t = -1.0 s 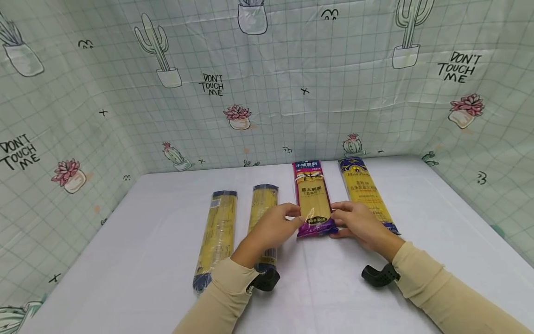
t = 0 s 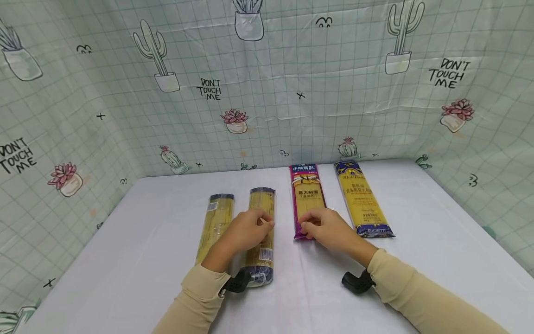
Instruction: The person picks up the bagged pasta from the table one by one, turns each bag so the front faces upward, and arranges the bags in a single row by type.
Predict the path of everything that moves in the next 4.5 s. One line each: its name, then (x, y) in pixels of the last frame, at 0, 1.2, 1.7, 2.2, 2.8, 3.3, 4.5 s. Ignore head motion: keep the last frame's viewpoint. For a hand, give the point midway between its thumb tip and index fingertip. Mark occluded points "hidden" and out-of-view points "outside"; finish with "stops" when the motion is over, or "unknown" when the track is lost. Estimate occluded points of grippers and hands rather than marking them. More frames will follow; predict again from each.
clear and navy La Sicilia spaghetti bag: (259, 233) (259, 233) (259, 232) (257, 232) (256, 230) (258, 229) (270, 215)
left hand: (276, 222) (258, 224) (259, 223) (261, 221) (262, 222) (259, 221) (268, 211)
right hand: (302, 222) (275, 233) (272, 234) (271, 232) (269, 231) (271, 224) (278, 211)

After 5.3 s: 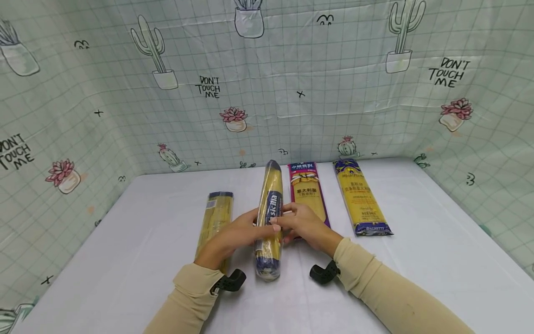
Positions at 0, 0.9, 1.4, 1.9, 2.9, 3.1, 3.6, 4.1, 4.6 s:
clear and navy La Sicilia spaghetti bag: (270, 217) (266, 218) (273, 220) (272, 223) (270, 213) (270, 211) (269, 205) (266, 200) (267, 195)
left hand: (279, 218) (272, 218) (276, 218) (280, 225) (269, 214) (269, 212) (267, 204) (264, 207) (262, 204)
right hand: (275, 214) (280, 209) (278, 208) (278, 211) (281, 203) (282, 202) (283, 196) (279, 191) (279, 187)

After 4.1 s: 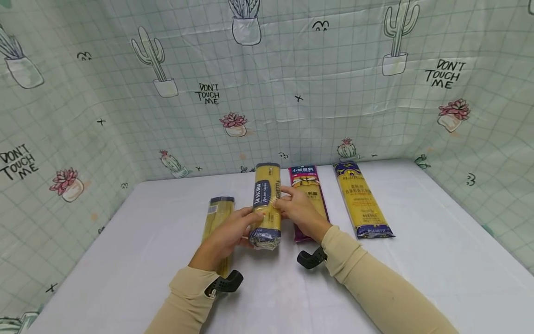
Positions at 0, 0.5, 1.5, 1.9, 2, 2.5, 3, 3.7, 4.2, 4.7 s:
left hand: (264, 211) (262, 208) (259, 207) (263, 211) (262, 211) (247, 206) (234, 204) (225, 212) (217, 219) (217, 222)
right hand: (278, 194) (279, 190) (275, 201) (277, 204) (276, 204) (272, 208) (272, 209) (258, 222) (249, 232) (248, 235)

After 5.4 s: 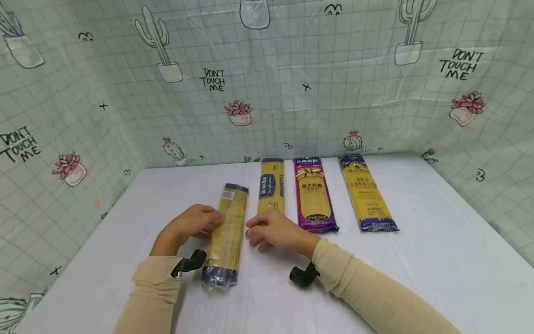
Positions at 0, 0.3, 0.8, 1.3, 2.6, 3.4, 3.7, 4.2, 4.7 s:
clear and navy La Sicilia spaghetti bag: (227, 233) (233, 234) (243, 232) (248, 232) (263, 206) (261, 200) (260, 197) stops
left hand: (226, 216) (232, 213) (244, 211) (248, 211) (256, 210) (253, 205) (251, 201) (249, 198) (251, 194)
right hand: (250, 228) (251, 224) (250, 223) (253, 225) (272, 201) (267, 197) (266, 197) stops

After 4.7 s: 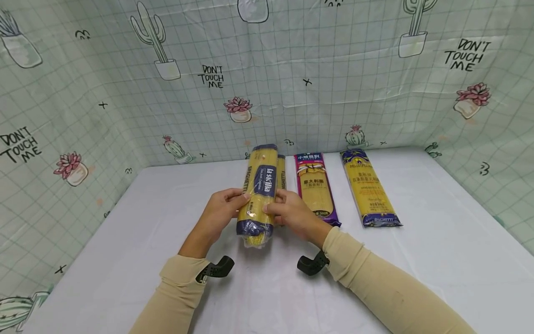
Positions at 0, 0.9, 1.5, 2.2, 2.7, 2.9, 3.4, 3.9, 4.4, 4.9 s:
clear and navy La Sicilia spaghetti bag: (259, 193) (264, 192) (263, 187) (243, 184) (239, 189) (239, 190) (239, 192) stops
left hand: (252, 193) (262, 199) (258, 193) (239, 191) (234, 194) (234, 195) (234, 199) (233, 203) (231, 205) (231, 207)
right hand: (265, 198) (271, 193) (271, 190) (264, 200) (255, 209) (252, 210) (251, 216) (247, 219) (244, 223) (249, 215)

